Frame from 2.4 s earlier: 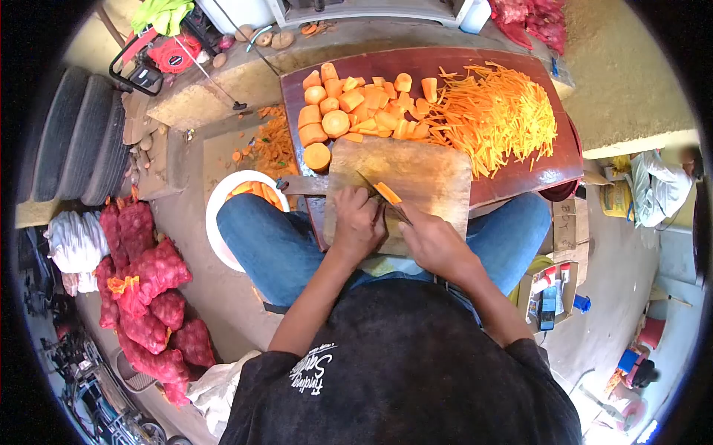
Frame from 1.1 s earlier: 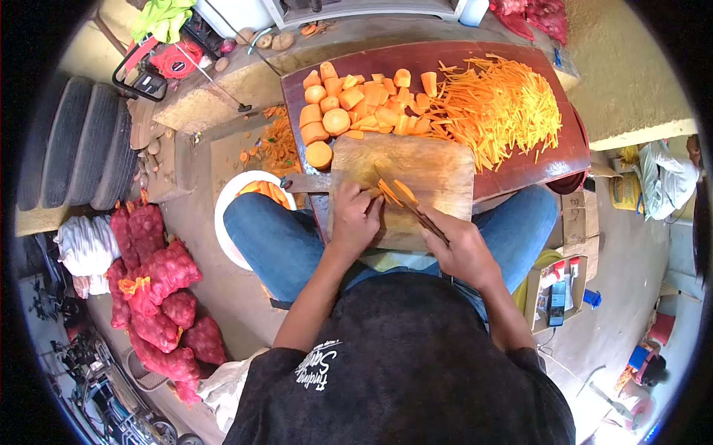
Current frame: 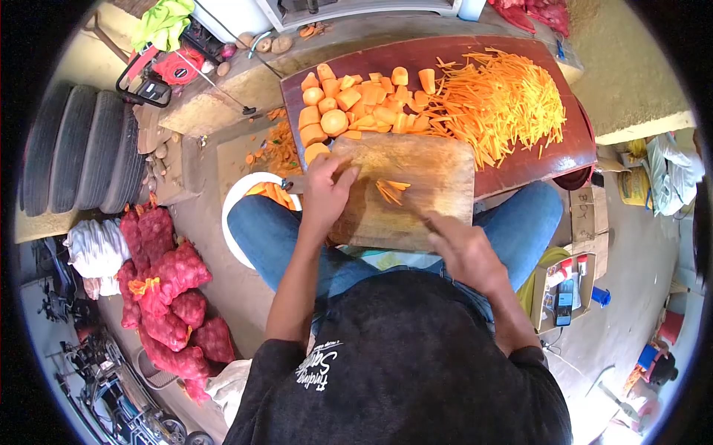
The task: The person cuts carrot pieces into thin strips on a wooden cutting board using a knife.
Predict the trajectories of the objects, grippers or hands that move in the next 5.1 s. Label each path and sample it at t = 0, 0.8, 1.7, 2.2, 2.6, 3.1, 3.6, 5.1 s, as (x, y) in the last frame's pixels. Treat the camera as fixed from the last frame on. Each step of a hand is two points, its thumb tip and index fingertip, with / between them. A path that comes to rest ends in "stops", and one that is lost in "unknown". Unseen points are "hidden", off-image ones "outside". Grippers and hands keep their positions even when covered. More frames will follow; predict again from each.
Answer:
kitchen knife with patterned blade: (410, 207) (419, 209) (518, 120) (508, 130) (508, 124) (511, 114) (512, 114) (426, 190)
carrot piece: (391, 190) (392, 189) (500, 119) hidden hidden hidden hidden hidden
left hand: (358, 173)/(351, 161) (387, 200)/(385, 183) (479, 126)/(496, 108) (471, 127)/(486, 98) (474, 122)/(486, 99) (483, 147)/(489, 134) (420, 108)/(422, 96) (405, 199)/(408, 190)
right hand: (432, 235)/(430, 212) (435, 206)/(436, 220) (528, 127)/(520, 132) (517, 138)/(509, 143) (519, 132)/(513, 137) (524, 123)/(515, 122) (517, 122)/(512, 118) (436, 217)/(432, 201)

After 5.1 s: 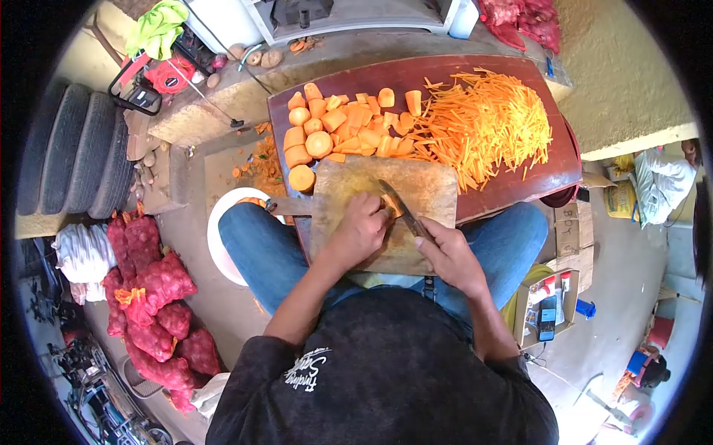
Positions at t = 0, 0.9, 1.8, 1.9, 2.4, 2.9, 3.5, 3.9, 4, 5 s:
kitchen knife with patterned blade: (408, 216) (393, 216) (396, 226) (390, 218) (395, 226) (391, 225) (392, 227) (389, 224) (396, 218) (423, 215)
left hand: (387, 224)/(390, 215) (384, 230)/(387, 217) (380, 227)/(382, 219) (381, 227)/(382, 219) (378, 230)/(378, 222) (378, 231)/(380, 220) (375, 238)/(376, 224) (375, 235)/(374, 225) (374, 227)/(373, 220) (373, 184)/(371, 175)
right hand: (416, 243)/(413, 226) (407, 247)/(406, 221) (404, 254)/(402, 230) (402, 246)/(400, 223) (403, 252)/(401, 228) (399, 250)/(399, 229) (398, 251)/(397, 232) (400, 246)/(400, 229) (404, 242)/(404, 224) (437, 230)/(435, 218)

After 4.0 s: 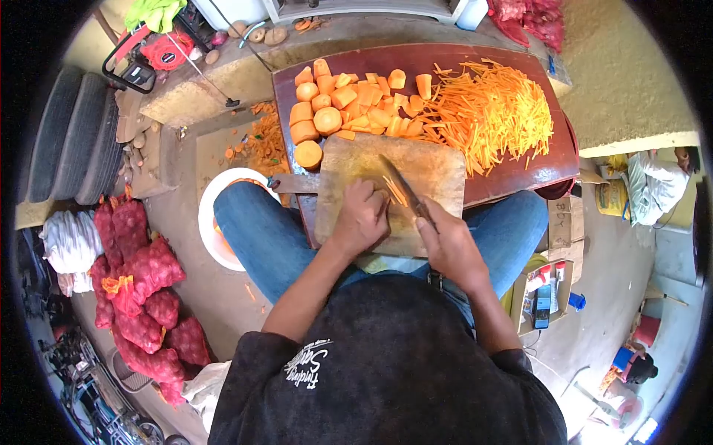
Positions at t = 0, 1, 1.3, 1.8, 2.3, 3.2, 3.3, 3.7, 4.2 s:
kitchen knife with patterned blade: (411, 197) (436, 196) (465, 175) (449, 193) (430, 203) (420, 201) (424, 207) (404, 188) (414, 204)
carrot piece: hidden hidden hidden (393, 115) (393, 184) (393, 180) (393, 179) (394, 177) (396, 186)
left hand: (384, 206)/(383, 200) (385, 162)/(384, 153) (395, 130)/(403, 116) (389, 124)/(404, 107) (394, 197)/(391, 180) (400, 199)/(398, 190) (397, 201)/(399, 189) (395, 203)/(401, 188) (390, 203)/(396, 190)
right hand: (420, 221)/(419, 203) (450, 211)/(448, 199) (472, 196)/(471, 180) (454, 215)/(454, 195) (440, 228)/(438, 209) (428, 230)/(429, 204) (432, 238)/(432, 209) (414, 219)/(415, 190) (423, 230)/(420, 203)

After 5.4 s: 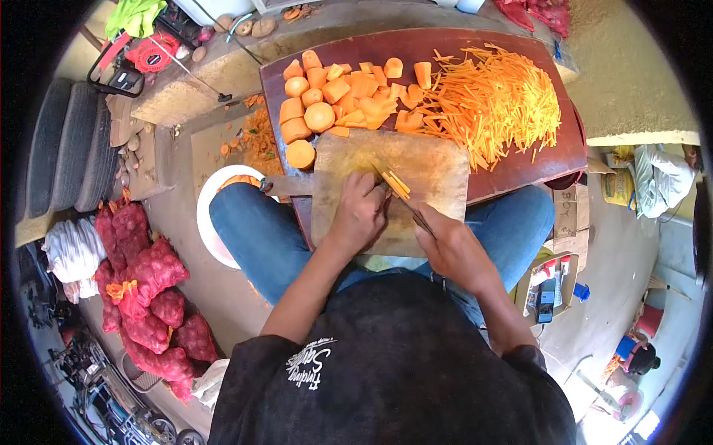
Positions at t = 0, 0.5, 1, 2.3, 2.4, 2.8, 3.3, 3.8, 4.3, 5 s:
kitchen knife with patterned blade: (409, 207) (399, 196) (401, 202) (477, 146) (497, 134) (496, 129) (508, 146) (499, 135) (492, 135) (492, 134)
carrot piece: (394, 185) (394, 182) (394, 183) (451, 124) hidden hidden hidden hidden hidden hidden
left hand: (384, 201)/(385, 193) (385, 199)/(382, 194) (381, 202)/(381, 195) (379, 193)/(378, 191) (380, 191)/(379, 190) (427, 162)/(421, 150) (490, 113)/(490, 91) (431, 121)/(424, 111) (431, 108)/(434, 103) (433, 116)/(431, 113)
right hand: (417, 232)/(413, 205) (411, 223)/(408, 197) (410, 226)/(408, 208) (487, 168)/(488, 154) (501, 153)/(502, 138) (500, 159)/(506, 138) (501, 167)/(503, 149) (503, 162)/(508, 144) (498, 161)/(502, 142) (498, 161)/(503, 142)

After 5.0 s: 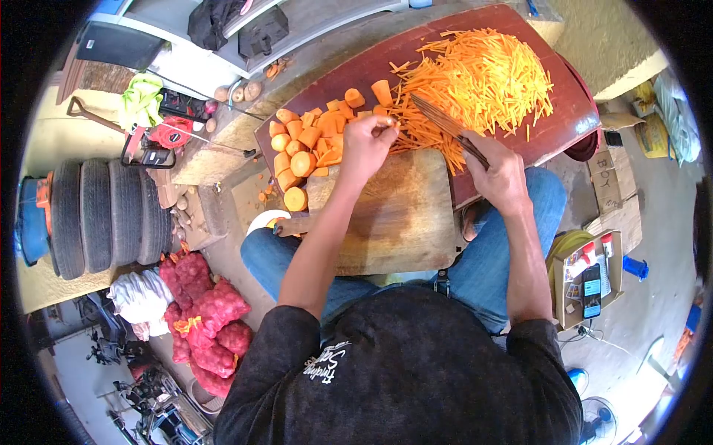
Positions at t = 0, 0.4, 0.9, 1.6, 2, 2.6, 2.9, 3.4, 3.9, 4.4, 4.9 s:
kitchen knife with patterned blade: (451, 129) (431, 164) (411, 208) (401, 195) (407, 206) (446, 156) (464, 164) (456, 152) (449, 160) stops
thin carrot sliver: (392, 126) (388, 185) (386, 181) (384, 183) (373, 181) (389, 150) hidden hidden hidden hidden hidden
left hand: (395, 132)/(394, 129) (381, 203)/(381, 197) (388, 206)/(387, 195) (390, 202)/(389, 193) (385, 196)/(380, 194) (401, 158)/(392, 148) (440, 137)/(429, 111) (380, 119)/(372, 107) (377, 126)/(379, 115) (376, 123)/(380, 108) (381, 107)/(381, 88)
right hand: (467, 155)/(466, 134) (450, 192)/(448, 167) (424, 234)/(424, 210) (414, 217)/(416, 203) (422, 227)/(423, 210) (460, 190)/(455, 167) (471, 195)/(460, 173) (467, 190)/(462, 164) (461, 186)/(462, 163) stops

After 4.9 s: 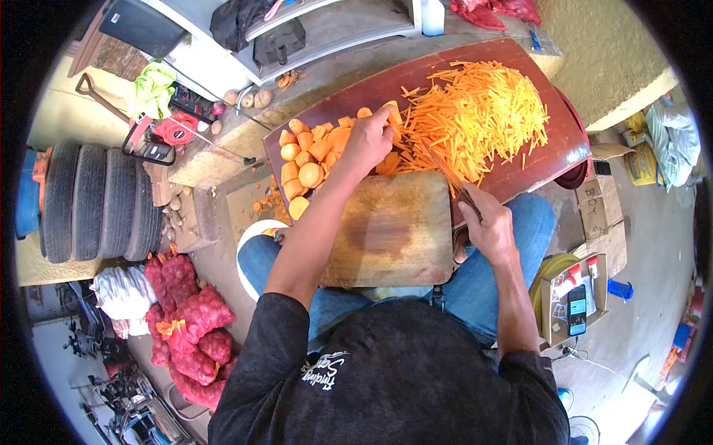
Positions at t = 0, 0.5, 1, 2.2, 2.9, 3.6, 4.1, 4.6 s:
kitchen knife with patterned blade: (455, 180) (450, 185) (414, 224) (407, 230) (407, 233) (400, 226) (398, 226) (394, 227)
carrot piece: (393, 125) (398, 186) (394, 216) stops
left hand: (392, 128)/(393, 110) (390, 184)/(389, 177) (388, 231)/(389, 219) (390, 237)/(391, 220) stops
right hand: (463, 205)/(467, 184) (461, 212)/(465, 190) (430, 249)/(429, 223) (418, 257)/(416, 230) (421, 260)/(419, 236) (411, 251)/(408, 222) (413, 251)/(405, 224) (407, 250)/(402, 224)

